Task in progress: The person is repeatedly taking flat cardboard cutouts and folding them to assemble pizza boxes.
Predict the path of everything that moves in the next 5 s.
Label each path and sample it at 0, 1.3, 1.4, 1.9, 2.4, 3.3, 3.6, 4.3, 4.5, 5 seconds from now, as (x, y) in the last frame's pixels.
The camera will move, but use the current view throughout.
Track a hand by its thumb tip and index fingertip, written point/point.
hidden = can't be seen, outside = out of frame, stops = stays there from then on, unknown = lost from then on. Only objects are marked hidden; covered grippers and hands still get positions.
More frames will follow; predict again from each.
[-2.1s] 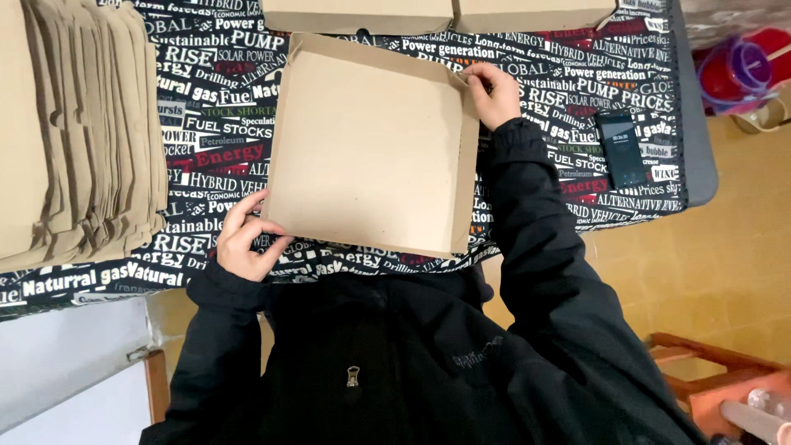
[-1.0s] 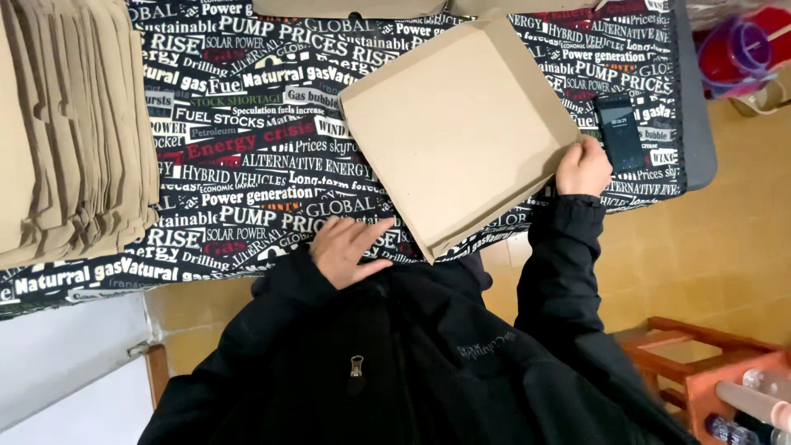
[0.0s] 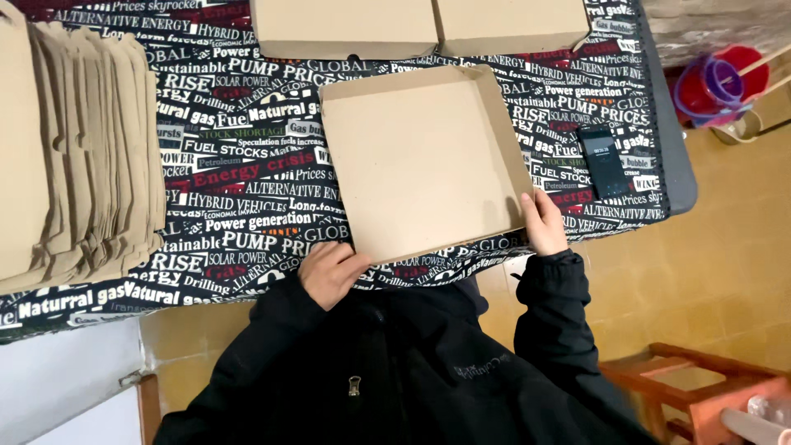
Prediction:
brown cardboard pizza box lid: (424, 164) (398, 95) (400, 100) (403, 83) outside outside stops
brown cardboard pizza box base with hole: (21, 142) (21, 142) (21, 142) (21, 142) (21, 142) (21, 142) outside outside outside outside
left hand: (367, 266)/(368, 264) (311, 210)/(314, 206) (309, 208)/(314, 205) (308, 184)/(313, 183) (382, 90)/(377, 89) (282, 110)/(268, 102) (20, 211)/outside (26, 274)/(32, 286) outside (78, 298)/(83, 283)
right hand: (522, 196)/(520, 188) (502, 169)/(504, 151) (500, 171)/(500, 154) (494, 159)/(493, 140) (517, 146)/(540, 122) (489, 156)/(489, 141) (493, 154)/(491, 145) (490, 153)/(492, 147) (490, 153)/(492, 146) (480, 160)/(486, 143)

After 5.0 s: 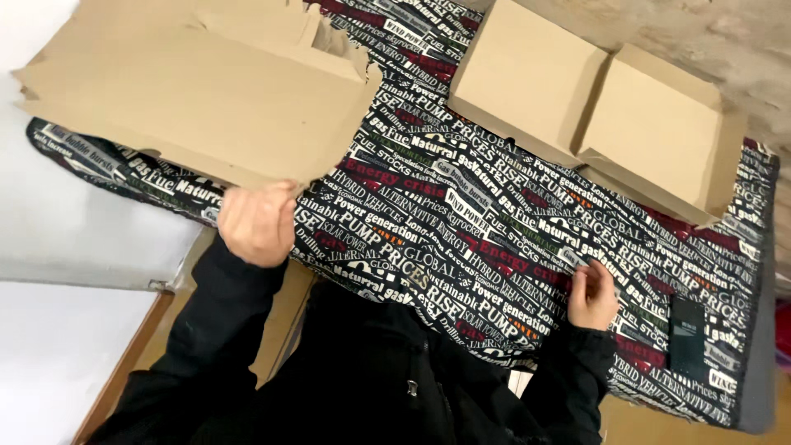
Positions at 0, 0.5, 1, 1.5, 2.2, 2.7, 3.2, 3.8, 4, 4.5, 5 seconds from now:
brown cardboard pizza box base with hole: (204, 93) (363, 188) (470, 240) (538, 258) (529, 247) (528, 247) (519, 240) (520, 256) (522, 252) (500, 203) (470, 193)
left hand: (290, 197)/(292, 189) (362, 295)/(356, 286) (387, 370)/(387, 339) (438, 326)/(431, 320) (422, 293)/(415, 290) (423, 312)/(422, 298) (394, 271)/(396, 274) (389, 275)/(394, 279) (391, 275)/(395, 280) (373, 245)/(379, 249) (389, 256)/(387, 228)
right hand: (580, 270)/(593, 260) (423, 288)/(449, 237) (505, 327)/(517, 301) (507, 341)/(524, 351) (480, 333)/(489, 333) (475, 328)/(479, 324) (627, 297)/(625, 281) (618, 242)/(615, 232) (621, 239)/(603, 228) (604, 279)/(599, 258) (512, 310)/(516, 296)

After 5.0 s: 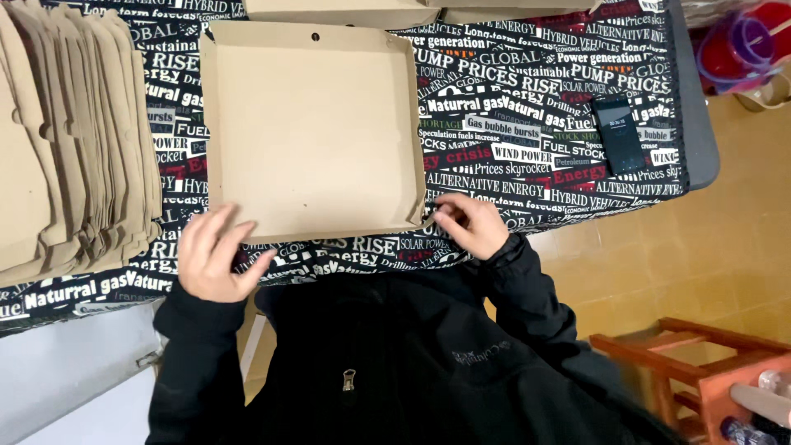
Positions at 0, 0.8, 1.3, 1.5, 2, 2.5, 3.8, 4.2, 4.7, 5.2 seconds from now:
brown cardboard pizza box lid: outside outside outside outside outside outside (578, 35) (411, 124) (401, 129) (405, 128)
brown cardboard pizza box base with hole: (314, 133) (312, 128) (313, 134) (316, 128) (317, 133) (295, 125) (387, 135) (310, 139) hidden hidden
left hand: (280, 247)/(257, 222) (408, 214)/(399, 215) (397, 220)/(396, 218) (313, 223)/(296, 187) (255, 240)/(250, 211) (232, 242)/(231, 229) (328, 235)/(329, 236) (336, 236)/(331, 230) (336, 234)/(318, 210) (282, 211)/(273, 182)
right hand: (437, 218)/(434, 201) (422, 222)/(427, 213) (421, 220)/(427, 207) (421, 218)/(434, 200) outside/(567, 3) outside (540, 171)/(598, 120) (371, 216)/(360, 174) (351, 229)/(321, 196) (382, 227)/(386, 179)

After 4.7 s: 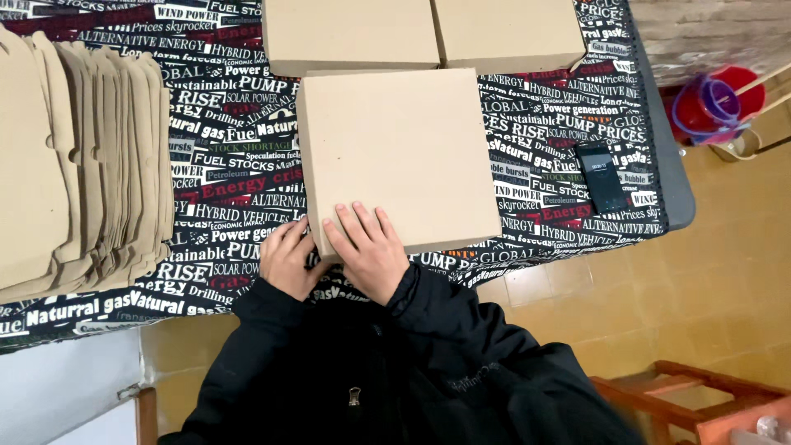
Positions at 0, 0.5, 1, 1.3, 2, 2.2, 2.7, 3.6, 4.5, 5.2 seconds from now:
brown cardboard pizza box lid: (399, 161) (401, 159) (392, 159) (391, 161) (384, 158) (384, 157) (375, 180) (363, 208) (374, 213) (358, 186)
left hand: (333, 259)/(317, 235) (283, 235)/(276, 208) (318, 64)/(307, 79) (320, 77)/(307, 83) (319, 63)/(279, 88) (317, 67)/(286, 93) (311, 91)/(295, 101) (303, 133)/(305, 133) (315, 136)/(318, 148) (290, 96)/(303, 93)
right hand: (349, 253)/(323, 220) (378, 252)/(384, 207) (481, 202)/(491, 197) (484, 200)/(488, 195) (483, 203)/(485, 191) (481, 203)/(483, 190) (469, 219)/(471, 214) (466, 229)/(470, 231) (448, 120)/(448, 117) (459, 217)/(461, 183)

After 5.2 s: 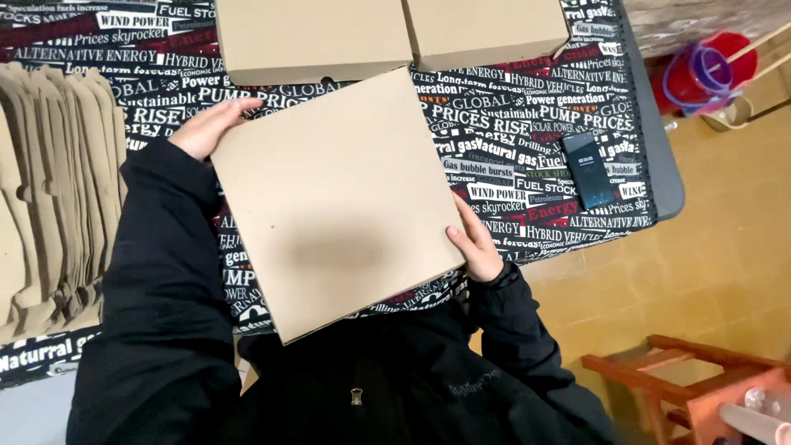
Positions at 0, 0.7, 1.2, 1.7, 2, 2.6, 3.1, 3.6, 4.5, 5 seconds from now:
brown cardboard pizza box lid: (339, 204) (466, 49) outside outside outside stops
brown cardboard pizza box base with hole: (10, 216) (10, 216) (10, 216) (10, 216) (10, 216) outside outside (178, 376) (259, 235) (234, 262)
left hand: (257, 114)/(271, 107) (400, 134)/(400, 86) (438, 73)/(429, 34) (436, 59)/(422, 9) (340, 127)/(328, 94) (26, 273)/(9, 273) (17, 305)/(29, 312) (286, 410)/(287, 396) (199, 297)/(193, 296) (360, 313)/(350, 292)
right hand: (447, 230)/(447, 192) (558, 106)/(540, 105) (517, 182)/(512, 174) (496, 199)/(494, 190) (495, 200)/(494, 190) (493, 203)/(492, 196) (501, 203)/(501, 196) (414, 283)/(438, 223) (424, 267)/(415, 250) (377, 277)/(368, 262)

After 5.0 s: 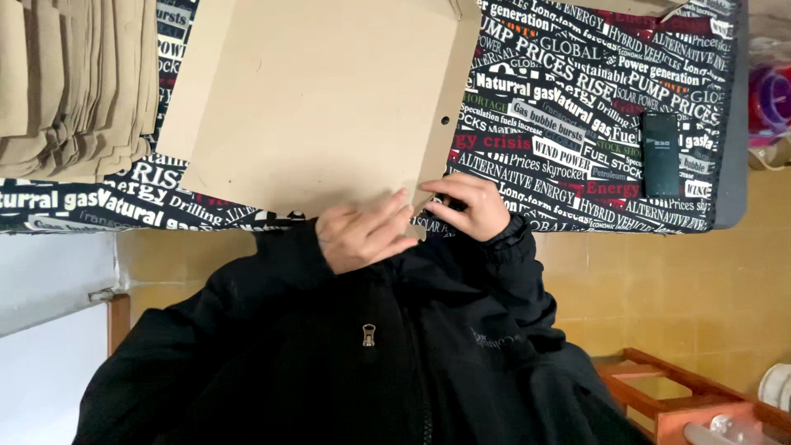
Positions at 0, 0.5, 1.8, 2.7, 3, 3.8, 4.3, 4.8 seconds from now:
brown cardboard pizza box base with hole: (321, 105) (320, 105) (332, 98) (332, 99) (333, 93) (371, 97) (381, 136) (378, 128)
left hand: (412, 230)/(408, 203) (418, 235)/(395, 223) (423, 217)/(394, 224) (428, 226)/(400, 231) (429, 226)/(401, 231) (225, 136)/(205, 111) (258, 64)/(232, 19) outside/(265, 21)
right hand: (425, 203)/(421, 184) (418, 188)/(426, 185) (503, 73)/(526, 41) (491, 35)/(469, 24) (490, 36)/(468, 30) (515, 35)/(515, 27) (485, 49)/(477, 34) (484, 47)/(476, 30)

